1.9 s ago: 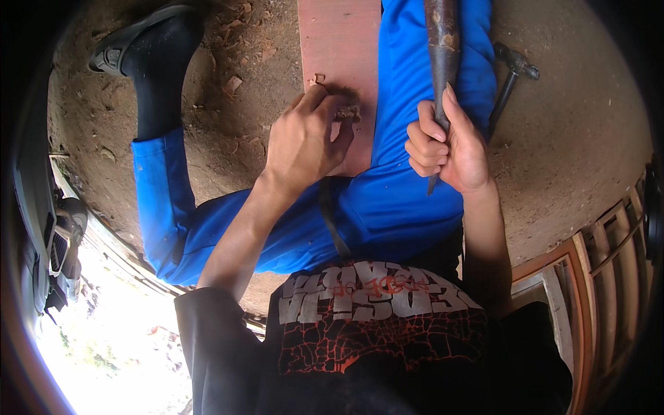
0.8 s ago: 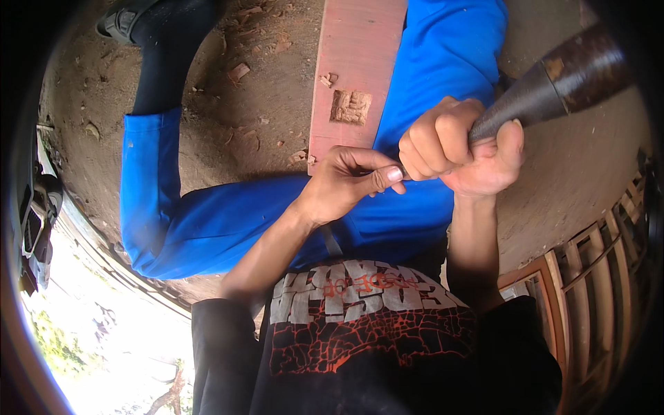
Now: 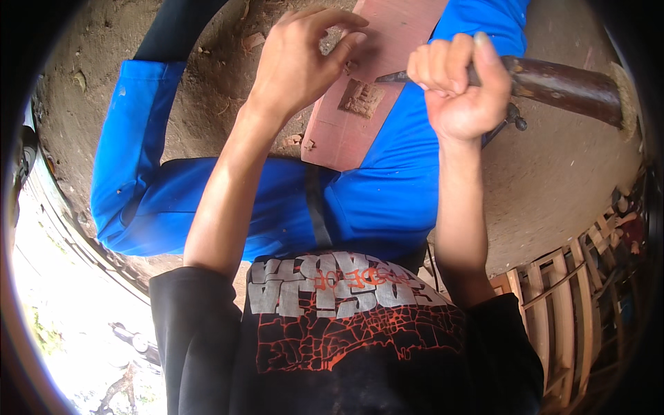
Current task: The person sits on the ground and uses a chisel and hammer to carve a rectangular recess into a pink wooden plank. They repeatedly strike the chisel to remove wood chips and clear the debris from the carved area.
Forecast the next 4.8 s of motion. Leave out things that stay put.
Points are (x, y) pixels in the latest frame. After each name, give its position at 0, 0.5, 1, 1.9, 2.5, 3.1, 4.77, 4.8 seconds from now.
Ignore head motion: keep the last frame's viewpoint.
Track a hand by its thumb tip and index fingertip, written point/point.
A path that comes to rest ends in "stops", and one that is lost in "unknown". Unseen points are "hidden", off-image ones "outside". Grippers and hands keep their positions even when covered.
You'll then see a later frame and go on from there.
chisel with brown wooden handle: (498, 78) (496, 114) (496, 112) (440, 9) (353, 102) (379, 56) (451, 11) (453, 11)
pink wooden plank with square recess: (376, 62) (376, 65) (357, 39) (356, 15) outside stops
left hand: (362, 36)/(355, 19) (421, 18)/outside outside unknown
right hand: (494, 44)/(466, 87) (479, 90)/(457, 121) (481, 87)/(452, 117) outside/(375, 9) (302, 43)/(337, 67) (484, 79)/(514, 64) unknown

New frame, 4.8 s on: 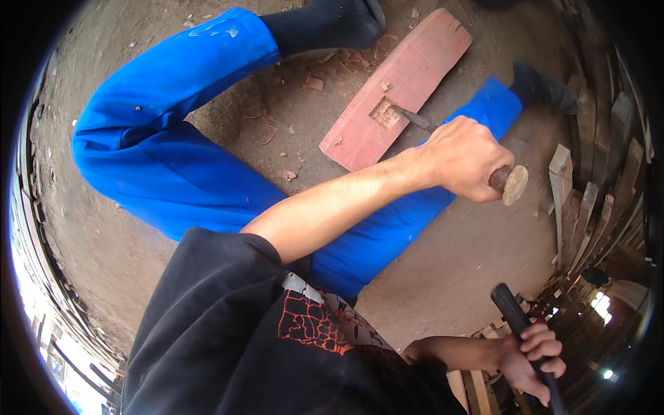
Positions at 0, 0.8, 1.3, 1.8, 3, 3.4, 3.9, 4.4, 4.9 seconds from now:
chisel with brown wooden handle: (456, 146) (467, 129) (470, 121) (471, 116) (464, 111) (468, 113) stops
ball-peen hammer with black grip: (542, 361) (576, 305) (593, 316) (616, 288) (568, 226) (589, 223) (570, 216) (563, 209) (594, 221)
left hand: (487, 185)/(489, 169) (518, 151)/(513, 140) (521, 142)/(516, 131) (524, 134)/(518, 125) (515, 130)/(512, 123) (518, 123)/(511, 115) (518, 132)/(512, 123) (517, 125)/(510, 118) (518, 128)/(510, 123)
right hand: (539, 406)/(546, 364) (593, 316)/(570, 300) (616, 328)/(598, 313) (637, 277)/(615, 277) (575, 210)/(560, 236) (601, 206)/(583, 222) (589, 201)/(572, 221) (571, 197)/(556, 222) (607, 212)/(592, 233)

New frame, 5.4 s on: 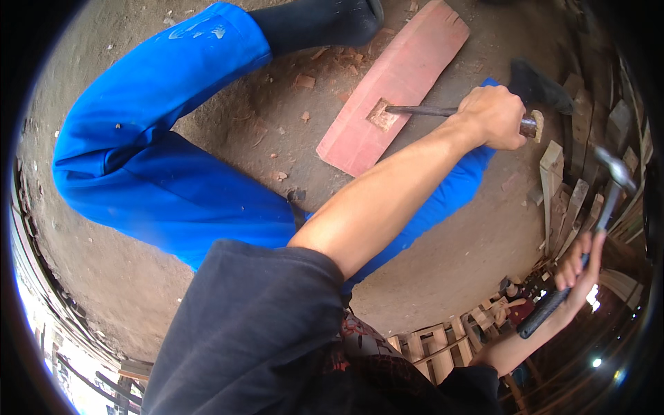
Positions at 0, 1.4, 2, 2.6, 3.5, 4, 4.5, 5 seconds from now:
chisel with brown wooden handle: (467, 114) (465, 116) (465, 98) (460, 94) (460, 94) (461, 90) (458, 84) (456, 83)
ball-peen hammer with black grip: (589, 247) (598, 237) (481, 212) (483, 179) (477, 173) (553, 202) stops
left hand: (513, 139)/(508, 127) (515, 138)/(508, 124) (491, 117)/(476, 108) (483, 111)/(470, 105) (495, 105)/(479, 100) (492, 103)/(475, 96) (489, 95)/(473, 89) (486, 95)/(471, 88)
right hand: (602, 235)/(586, 249) (617, 219)/(604, 225) (488, 210)/(463, 214) (491, 184)/(456, 184) (485, 167)/(454, 180) (567, 199)/(535, 197) (567, 205)/(537, 212) (571, 197)/(541, 201)

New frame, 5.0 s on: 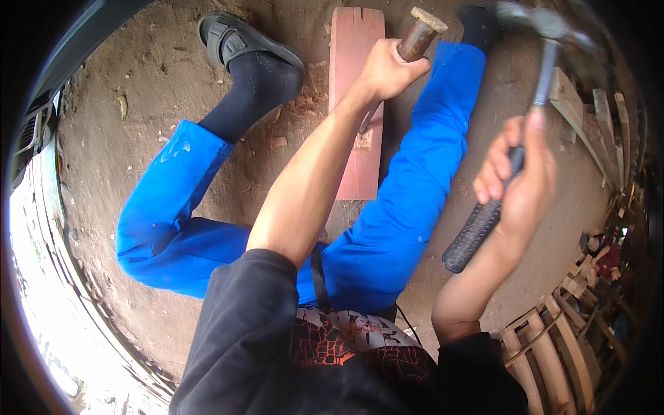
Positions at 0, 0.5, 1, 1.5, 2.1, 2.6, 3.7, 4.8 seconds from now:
chisel with brown wooden handle: (392, 75) (397, 72) (391, 75) (391, 73) (395, 60) (346, 95) (317, 168) (319, 170)
ball-peen hammer with black grip: (527, 135) (533, 116) (532, 128) (501, 127) (455, 122) (442, 163) (423, 156) (421, 155)
left hand: (424, 66)/(409, 69) (428, 64)/(415, 66) (424, 65)/(411, 67) (420, 59)/(406, 66) (432, 32)/(420, 44) (371, 98)/(358, 106) (334, 181)/(351, 138) (323, 178)/(350, 131)
right hand: (544, 112)/(510, 141) (546, 87)/(514, 120) (553, 92)/(511, 120) (476, 120)/(445, 145) (457, 118)/(437, 144) (441, 147)/(429, 163) (414, 140)/(410, 154) (411, 140)/(406, 155)

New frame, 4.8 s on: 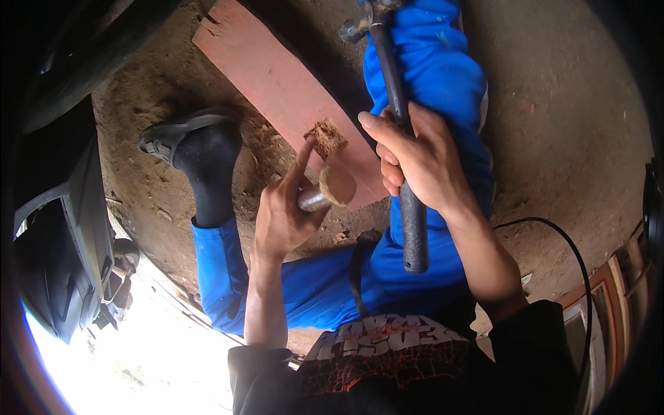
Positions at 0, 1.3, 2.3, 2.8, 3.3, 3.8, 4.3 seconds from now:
chisel with brown wooden handle: (306, 201) (313, 198) (308, 157) (304, 159) (302, 153) (313, 167) (397, 220)
ball-peen hammer with black grip: (400, 124) (399, 131) (398, 131) (384, 126) (382, 133) (391, 153) (481, 250)
left hand: (323, 199)/(312, 137) (334, 200)/(317, 146) (326, 149)/(328, 129) (328, 148)/(326, 126) (331, 148)/(328, 126) (336, 162)/(332, 133) (424, 190)/(392, 201)
right hand: (366, 118)/(381, 137) (361, 121)/(376, 139) (361, 121)/(382, 146) (341, 136)/(374, 134) (339, 148)/(369, 137) (362, 188)/(385, 167) (452, 317)/(476, 283)

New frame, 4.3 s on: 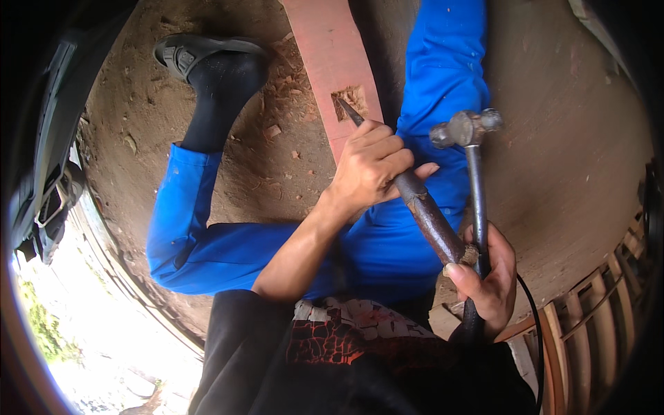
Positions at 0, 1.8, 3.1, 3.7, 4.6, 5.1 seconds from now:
chisel with brown wooden handle: (405, 182) (451, 104) (459, 208) (438, 205) (432, 194) (432, 193)
ball-peen hammer with black grip: (478, 213) (557, 241) (511, 223) (473, 206) (470, 198) (471, 198)
left hand: (426, 168)/(399, 169) (437, 115)/(437, 97) (456, 214)/(452, 203) (447, 185)/(447, 145) (341, 107)/(344, 97) (338, 105)/(343, 96)
right hand: (453, 269)/(466, 249) (579, 278)/(543, 273) (547, 225)/(506, 208) (455, 236)/(462, 208) (451, 226)/(459, 204) (454, 224)/(460, 204)

